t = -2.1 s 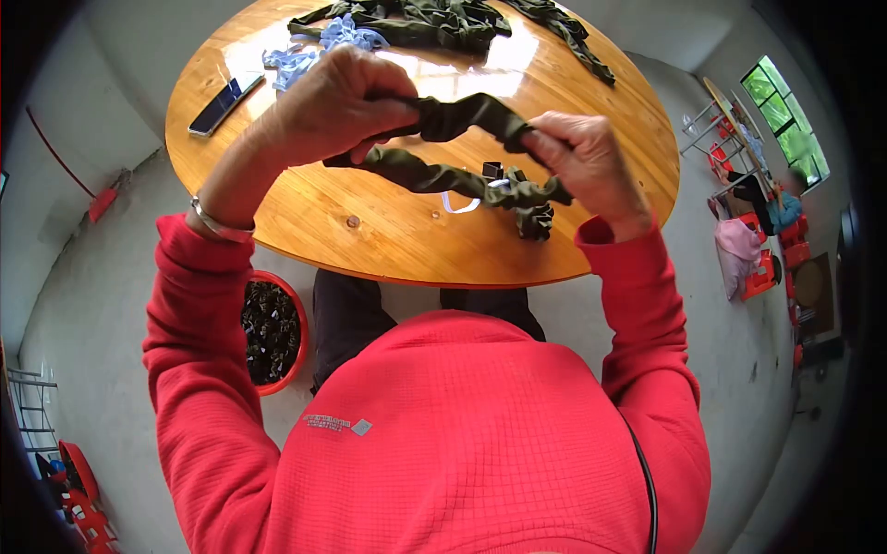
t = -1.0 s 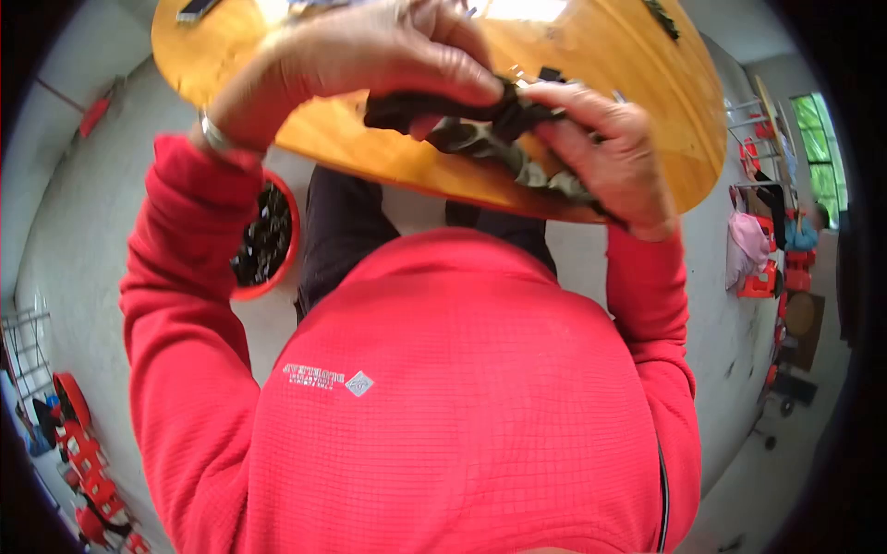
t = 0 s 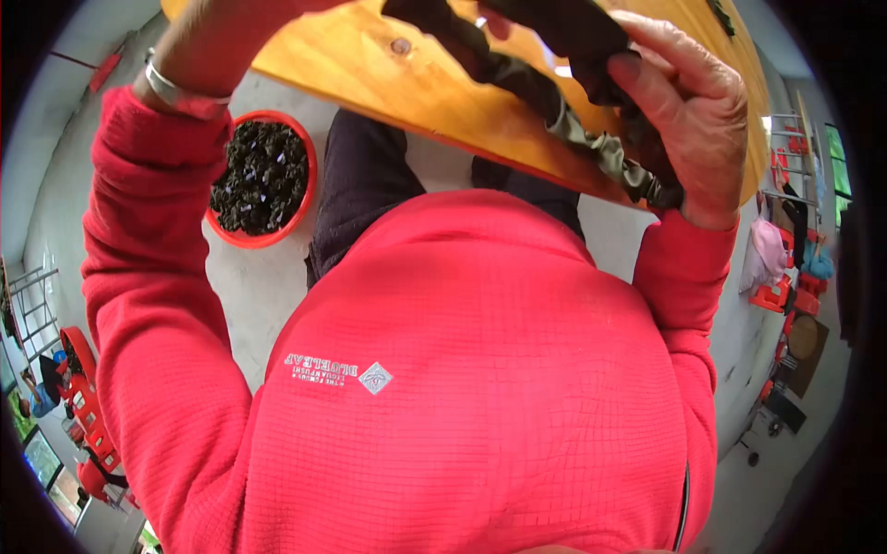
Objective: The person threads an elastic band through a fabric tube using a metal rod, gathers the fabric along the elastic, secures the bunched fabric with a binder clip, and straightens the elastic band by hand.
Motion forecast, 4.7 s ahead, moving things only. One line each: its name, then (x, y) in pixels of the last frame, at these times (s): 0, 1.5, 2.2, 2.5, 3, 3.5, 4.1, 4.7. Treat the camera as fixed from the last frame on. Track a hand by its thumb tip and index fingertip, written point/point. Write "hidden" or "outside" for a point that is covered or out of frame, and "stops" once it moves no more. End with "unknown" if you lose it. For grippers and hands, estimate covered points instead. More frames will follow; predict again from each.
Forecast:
olive green fabric tube: (589, 48) (542, 134) (520, 137) (523, 140) (620, 96) outside (612, 65) (579, 78)
pale blue elastic band: (554, 64) (579, 68) (553, 66) (562, 68) (649, 53) outside hidden hidden
gathered olive green scrunchie bunch: (653, 103) (653, 103) (653, 103) (653, 103) (653, 103) (600, 80) (448, 75) (483, 9)
left hand: outside (472, 126)/(518, 62) (441, 120)/(444, 105) (469, 135)/(470, 114) (495, 14)/(544, 23) unknown
right hand: (624, 62)/(617, 12) (592, 167)/(587, 132) (566, 181)/(559, 146) (561, 182)/(551, 140) (662, 142)/(658, 101) outside (654, 90)/(636, 61) (605, 96)/(600, 45)

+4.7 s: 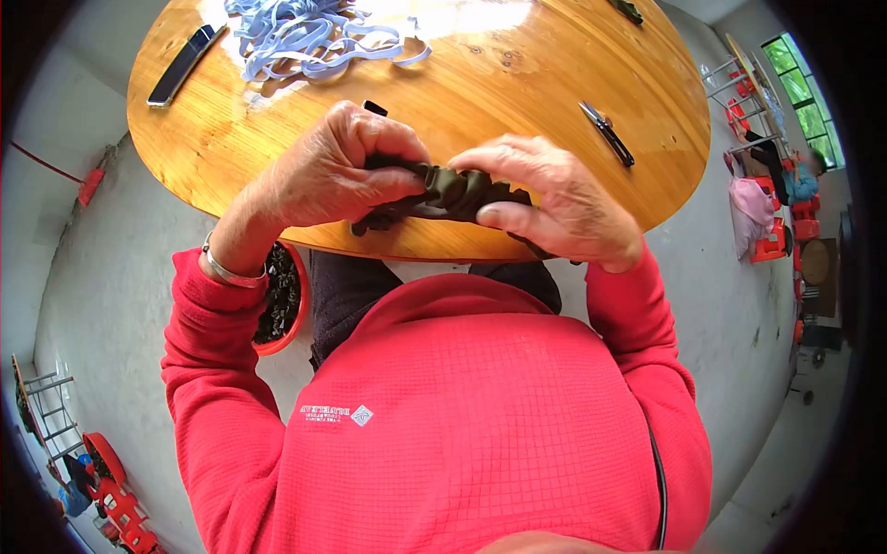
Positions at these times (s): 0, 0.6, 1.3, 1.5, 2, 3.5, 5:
olive green fabric tube: (457, 191) (452, 185) (422, 200) (422, 199) (420, 196) (427, 207) (449, 215)
pale blue elastic band: hidden hidden (332, 159) (333, 157) (337, 160) (348, 169) (413, 163)
left hand: (418, 186)/(424, 179) (413, 182)/(430, 155) (382, 225)/(385, 200) (386, 223)/(393, 198) (408, 225)/(411, 208) (381, 207)/(387, 205) (403, 197)/(416, 184)
right hand: (483, 196)/(467, 154) (468, 193)/(463, 182) (464, 220)/(459, 205) (461, 223)/(458, 210) (451, 225)/(441, 200) (462, 222)/(442, 199) (489, 222)/(480, 200)

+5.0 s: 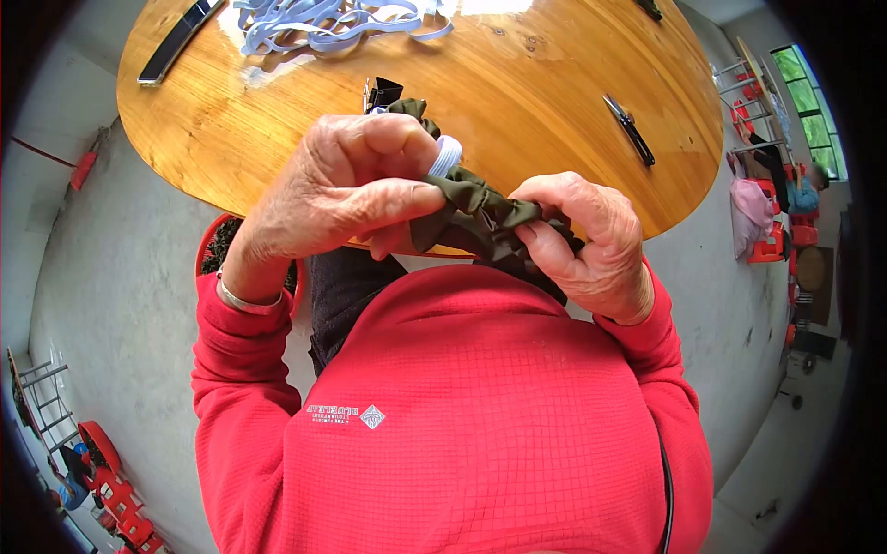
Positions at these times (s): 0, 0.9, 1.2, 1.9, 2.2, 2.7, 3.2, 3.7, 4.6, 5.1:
olive green fabric tube: (485, 215) (482, 215) (478, 219) (480, 217) (475, 227) (471, 231) (470, 230) (470, 233) (488, 244) (470, 235)
pale blue elastic band: (446, 152) (436, 144) (427, 156) (412, 152) (421, 160) (416, 162) (413, 166) (427, 169) (421, 171) (418, 172)
left hand: (437, 193)/(449, 177) (419, 203)/(429, 159) (406, 212)/(421, 177) (425, 212)/(436, 198) (415, 216)/(417, 199) (410, 204)/(426, 186) (406, 202)/(416, 200) (412, 190)/(422, 192) (435, 253)/(467, 235) (432, 242)/(438, 226)
right hand: (523, 223)/(520, 200) (515, 226)/(509, 205) (511, 231)/(503, 208) (502, 223)/(495, 206) (507, 229)/(496, 211) (500, 236)/(491, 218) (501, 237)/(490, 219) (501, 233)/(489, 218) (497, 242)/(481, 226) (494, 237)/(453, 199)

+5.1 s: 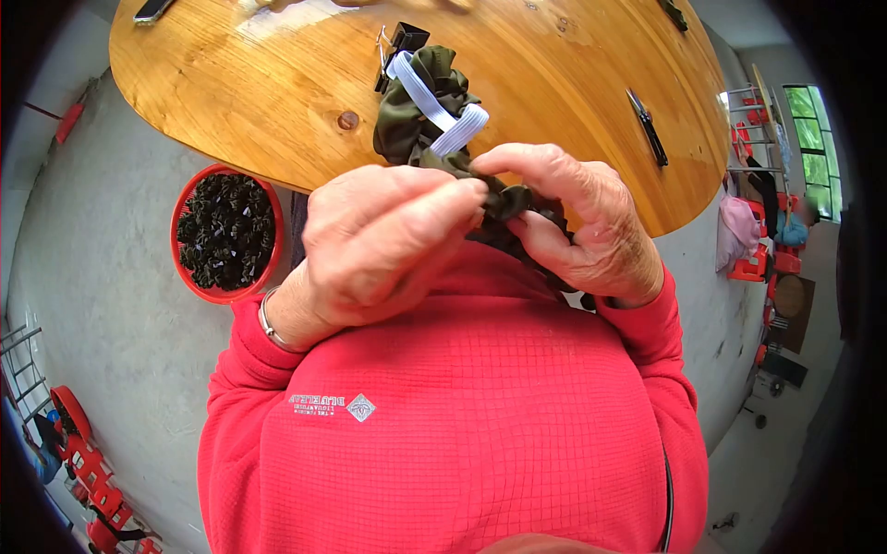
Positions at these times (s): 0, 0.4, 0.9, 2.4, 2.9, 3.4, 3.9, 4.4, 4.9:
olive green fabric tube: (502, 205) (489, 202) (491, 220) (482, 229) (475, 224) (476, 219) (481, 220) (499, 226) (502, 256)
pale blue elastic band: (450, 125) (447, 127) (416, 98) (439, 128) (442, 130) (439, 124) (426, 123) (412, 134) (425, 140)
left hand: (457, 207)/(471, 188) (422, 172)/(428, 166) (431, 159)/(458, 170) (422, 190)/(438, 163) (407, 196)/(430, 171) (408, 202)/(425, 180) (411, 195)/(424, 176) (435, 218)/(456, 199) (428, 215)/(431, 201)
right hand: (521, 211)/(489, 161) (518, 212)/(494, 170) (522, 227)/(501, 188) (509, 239)/(503, 213) (507, 236)/(501, 209) (502, 219)/(500, 194) (501, 223)/(499, 198) (516, 230)/(493, 193) (525, 250)/(494, 212)

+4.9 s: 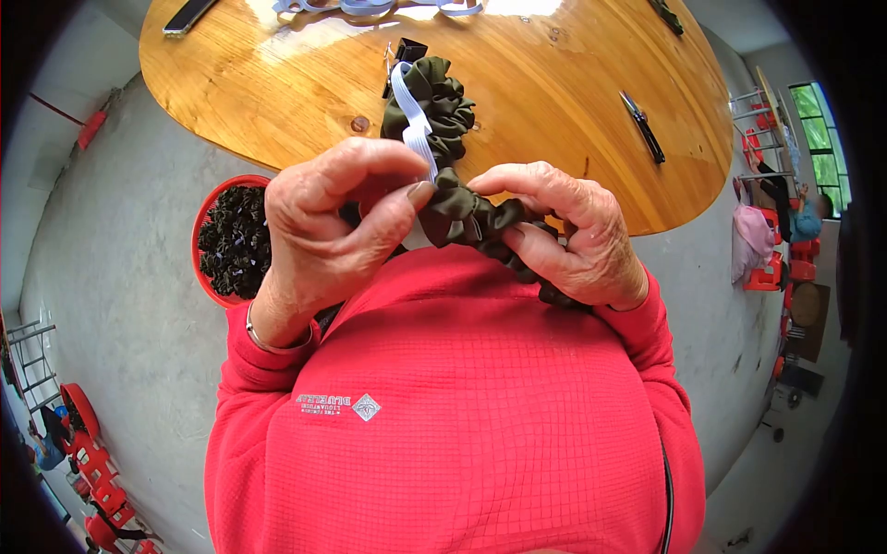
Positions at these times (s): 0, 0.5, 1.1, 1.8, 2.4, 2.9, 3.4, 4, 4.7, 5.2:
olive green fabric tube: (488, 226) (485, 232) (487, 237) (538, 248) (578, 235) (540, 103) (524, 77) (559, 128) (553, 160) (536, 121)
pale blue elastic band: (417, 127) (418, 128) (420, 128) (433, 108) (467, 116) (433, 80) hidden hidden (386, 7) outside
thin metal rod: hidden hidden (435, 211) (451, 136) (469, 52) hidden hidden hidden outside outside
left hand: (420, 188)/(422, 175) (423, 205)/(427, 196) (440, 200)/(445, 199) (463, 156)/(473, 161) outside outside outside outside unknown
right hand: (514, 228)/(479, 187) (508, 236)/(474, 201) (503, 234)/(471, 205) (522, 192)/(505, 183) (554, 146)/(547, 184) (564, 58)/(528, 60) (573, 123)/(548, 134) (582, 69)/(541, 79) (570, 200)/(549, 186) (529, 31)/(496, 28)

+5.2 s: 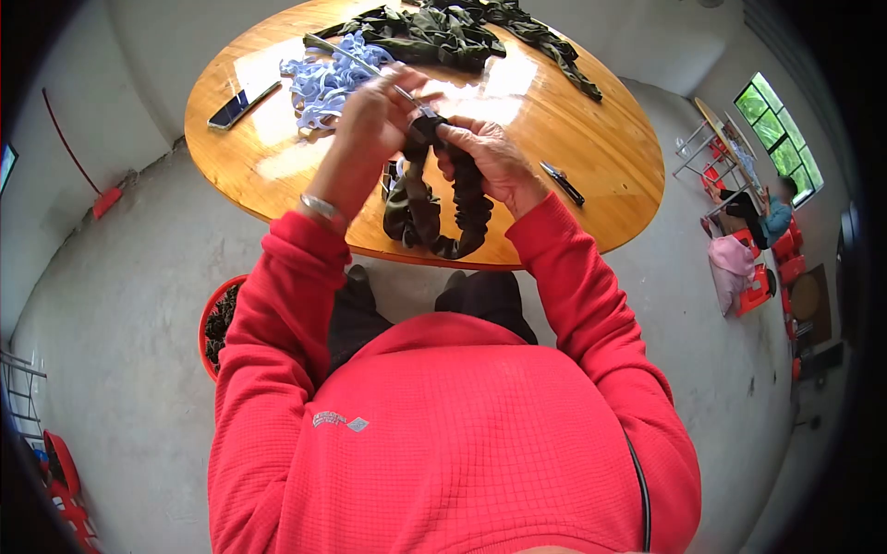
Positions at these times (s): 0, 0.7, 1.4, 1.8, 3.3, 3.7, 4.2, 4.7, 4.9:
olive green fabric tube: (455, 180) (450, 190) (515, 203) (537, 173) (519, 173) (526, 180) (528, 186) (571, 108) (552, 97)
pale blue elastic band: (428, 111) (406, 112) (388, 113) (338, 60) (484, 161) (487, 169) (451, 147) (422, 43) (429, 64)
thin metal rod: (367, 66) (396, 45) hidden hidden (407, 96) stops
black binder clip: (392, 173) (392, 173) (392, 173) (452, 178) hidden hidden (472, 163) (513, 109) (510, 67)
gathered olive green scrunchie bunch: (409, 215) (409, 215) (451, 227) (478, 199) (500, 222) (500, 222) (500, 222) (543, 147) (529, 100)
left hand: (386, 64)/(408, 72) (402, 65)/(426, 80) (265, 4)/(280, 12) outside (482, 158)/(483, 166) (494, 159)/(482, 166) (423, 133)/(408, 144) (356, 8)/(350, 22) (344, 49)/(344, 53)
right hand: (440, 129)/(426, 132) (436, 147)/(423, 155) (510, 191)/(492, 191) (519, 160)/(505, 164) (516, 174)/(507, 179) (518, 174)/(505, 177) (534, 181)/(523, 183) (573, 106)/(560, 95) (547, 104)/(547, 94)

